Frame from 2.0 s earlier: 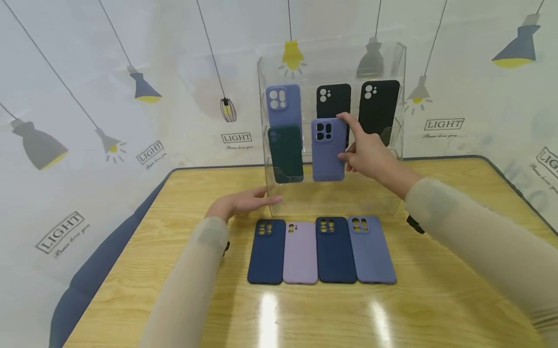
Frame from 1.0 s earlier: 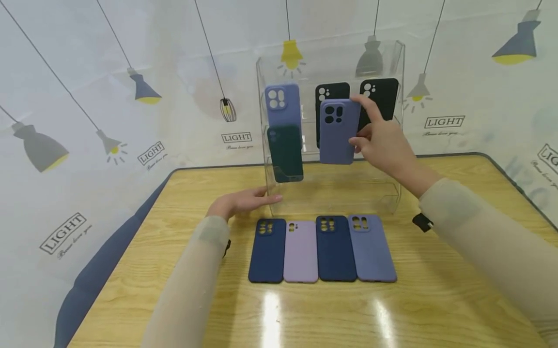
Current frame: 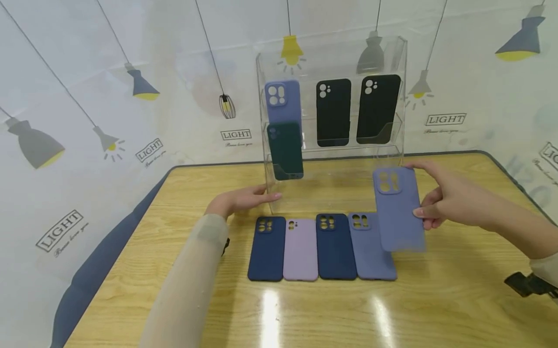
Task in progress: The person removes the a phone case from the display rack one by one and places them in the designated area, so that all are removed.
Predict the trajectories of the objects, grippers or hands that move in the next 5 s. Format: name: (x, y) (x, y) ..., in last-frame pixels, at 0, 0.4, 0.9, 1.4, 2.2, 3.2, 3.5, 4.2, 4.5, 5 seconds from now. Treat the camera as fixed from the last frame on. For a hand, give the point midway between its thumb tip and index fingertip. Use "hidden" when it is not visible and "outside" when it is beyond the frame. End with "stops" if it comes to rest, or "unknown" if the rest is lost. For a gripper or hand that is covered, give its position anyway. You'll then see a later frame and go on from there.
lavender-blue phone case: (399, 209) (415, 238) (415, 243) (410, 244) (406, 245) (401, 252) stops
right hand: (402, 185) (413, 212) (413, 220) (409, 220) (413, 224) (365, 157) (329, 143) (292, 138) stops

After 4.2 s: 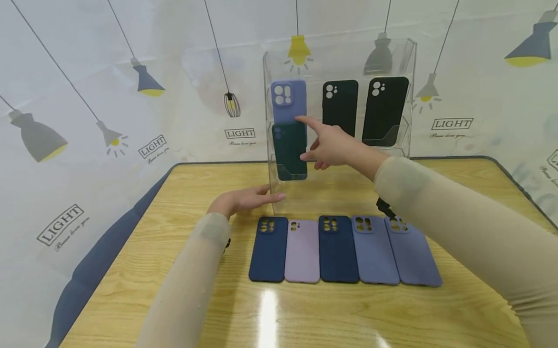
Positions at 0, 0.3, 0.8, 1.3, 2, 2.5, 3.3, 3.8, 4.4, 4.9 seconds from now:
dark green phone case: (289, 152) (289, 152) (290, 152) (289, 153) (289, 153) (289, 153) (290, 154) (308, 139) (318, 165) (342, 198)
right hand: (297, 138) (299, 140) (297, 141) (297, 140) (299, 141) (300, 142) (298, 141) (321, 130) (333, 153) (354, 179)

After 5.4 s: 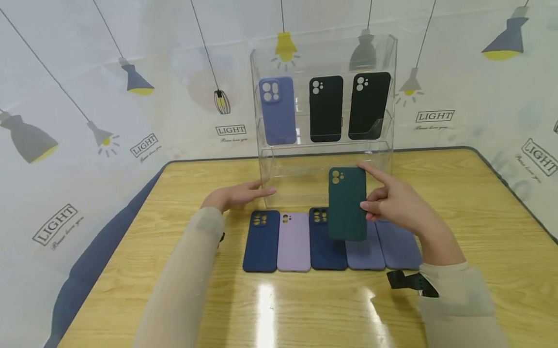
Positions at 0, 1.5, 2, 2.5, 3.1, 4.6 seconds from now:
dark green phone case: (347, 203) (399, 209) (412, 212) (432, 222) (436, 233) (436, 241)
right hand: (356, 182) (402, 187) (413, 190) (428, 199) (431, 211) (407, 114)

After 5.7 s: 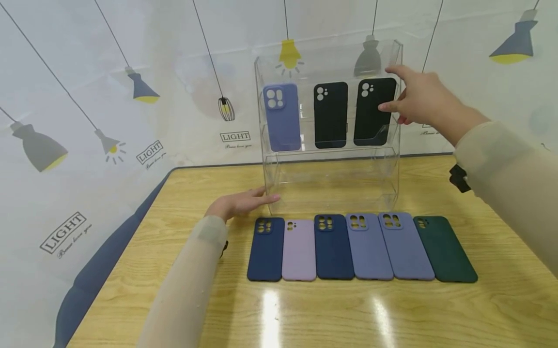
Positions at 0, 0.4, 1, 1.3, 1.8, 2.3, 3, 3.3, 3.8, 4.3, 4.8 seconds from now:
large black phone case: (375, 112) (372, 112) (369, 114) (368, 112) (368, 103) (376, 86) (400, 141) (416, 155) (426, 180) (447, 208) (478, 233)
right hand: (379, 92) (375, 96) (375, 98) (374, 96) (376, 87) (388, 70) (405, 119) (420, 132) (426, 156) (438, 184) (465, 207)

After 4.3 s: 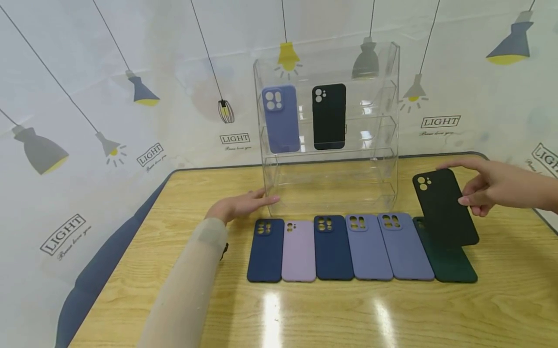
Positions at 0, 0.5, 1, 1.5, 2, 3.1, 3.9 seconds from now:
large black phone case: (446, 208) (477, 233) (488, 244) (484, 246) (473, 253) stops
right hand: (437, 184) (465, 207) (474, 218) (475, 219) (455, 201) (379, 180) (377, 184)

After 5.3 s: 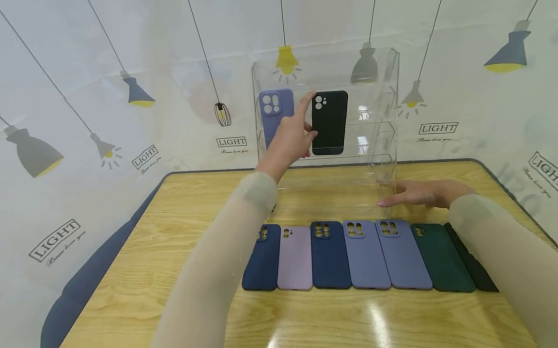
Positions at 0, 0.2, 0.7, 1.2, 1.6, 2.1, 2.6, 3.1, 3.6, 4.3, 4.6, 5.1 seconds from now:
small black phone case: (330, 123) (329, 123) (329, 125) (323, 113) (314, 130) (302, 165) (285, 200) (259, 217) (240, 233) (226, 251) (229, 256) (230, 257)
left hand: (315, 115) (314, 115) (315, 116) (306, 105) (298, 120) (286, 153) (270, 186) (246, 203) (228, 215) (220, 231) (224, 236) (224, 241)

